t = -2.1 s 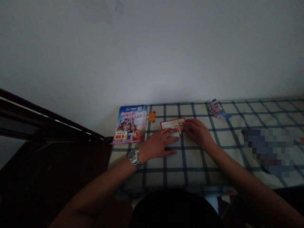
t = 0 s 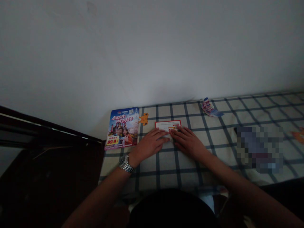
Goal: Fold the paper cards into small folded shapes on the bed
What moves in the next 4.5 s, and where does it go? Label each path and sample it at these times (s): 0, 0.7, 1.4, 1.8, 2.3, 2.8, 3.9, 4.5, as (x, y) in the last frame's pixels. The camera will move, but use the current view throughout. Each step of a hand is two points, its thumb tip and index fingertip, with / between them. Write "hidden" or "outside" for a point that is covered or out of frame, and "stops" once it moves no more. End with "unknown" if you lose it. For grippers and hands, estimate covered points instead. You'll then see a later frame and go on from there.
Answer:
left hand: (163, 144)/(170, 141) (163, 143)/(168, 140) (163, 144)/(168, 140) (166, 139)/(168, 135) (167, 133)/(169, 129) stops
right hand: (176, 143)/(169, 134) (176, 144)/(170, 139) stops

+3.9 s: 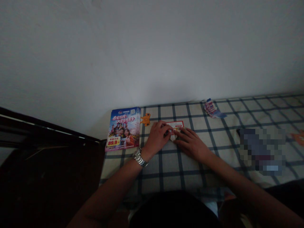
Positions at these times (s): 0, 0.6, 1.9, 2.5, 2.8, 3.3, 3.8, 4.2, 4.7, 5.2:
left hand: (171, 133)/(173, 130) (171, 133)/(173, 130) (171, 144)/(174, 133) (171, 146)/(174, 134) (171, 146)/(174, 134) (169, 144)/(174, 134) (170, 145)/(174, 134) (169, 146)/(174, 134) (168, 148)/(173, 138) (168, 150)/(173, 139)
right hand: (180, 146)/(174, 142) (181, 146)/(172, 142) (178, 137)/(171, 130) (178, 138)/(171, 130) (178, 137)/(171, 130) (179, 144)/(172, 140) (177, 137)/(171, 131) (178, 136)/(171, 131) (175, 138)/(170, 130) (175, 138)/(171, 130)

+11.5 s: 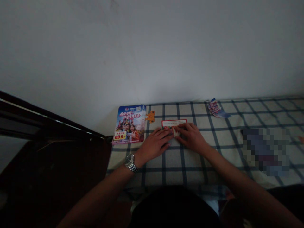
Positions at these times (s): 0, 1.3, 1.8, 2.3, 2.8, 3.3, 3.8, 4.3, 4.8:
left hand: (170, 145)/(175, 137) (169, 144)/(174, 136) (169, 144)/(173, 136) (169, 144)/(173, 137) (169, 145)/(174, 137) (162, 136)/(168, 130) (160, 135)/(166, 127) (165, 136)/(168, 127) (174, 143)/(177, 134)

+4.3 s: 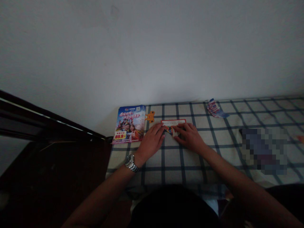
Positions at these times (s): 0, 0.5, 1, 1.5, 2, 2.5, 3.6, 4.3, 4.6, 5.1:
folded printed paper flyer: (173, 127) (173, 126) (173, 125) (172, 125) (172, 125) (173, 125) (173, 125) (173, 120) (173, 120) (171, 126)
left hand: (164, 136)/(167, 127) (173, 142)/(176, 134) (174, 142)/(178, 135) (176, 145)/(178, 136) (177, 146)/(179, 137) (177, 146)/(178, 137) (176, 143)/(179, 134) (173, 132)/(174, 124) stops
right hand: (175, 137)/(173, 128) (176, 135)/(172, 127) (180, 133)/(179, 131) (180, 133)/(179, 132) (180, 131)/(180, 131) (184, 121)/(185, 122) (181, 122)/(180, 120) (179, 127)/(176, 126) (177, 130)/(174, 128) (177, 129)/(174, 124)

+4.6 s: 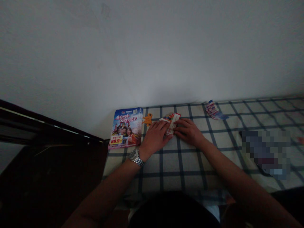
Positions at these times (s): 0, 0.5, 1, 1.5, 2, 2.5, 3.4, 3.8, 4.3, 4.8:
folded printed paper flyer: (171, 123) (169, 129) (168, 128) (168, 129) (170, 131) (170, 132) (171, 133) (173, 126) stops
left hand: (172, 135)/(172, 124) (171, 137)/(171, 126) (168, 136)/(170, 128) (168, 137)/(171, 130) stops
right hand: (176, 133)/(173, 131) (176, 132)/(172, 127) (176, 135)/(171, 131) (175, 137)/(172, 132) (176, 134)/(174, 133) (174, 131)/(174, 130) (175, 130)/(172, 125) (176, 134)/(172, 129) stops

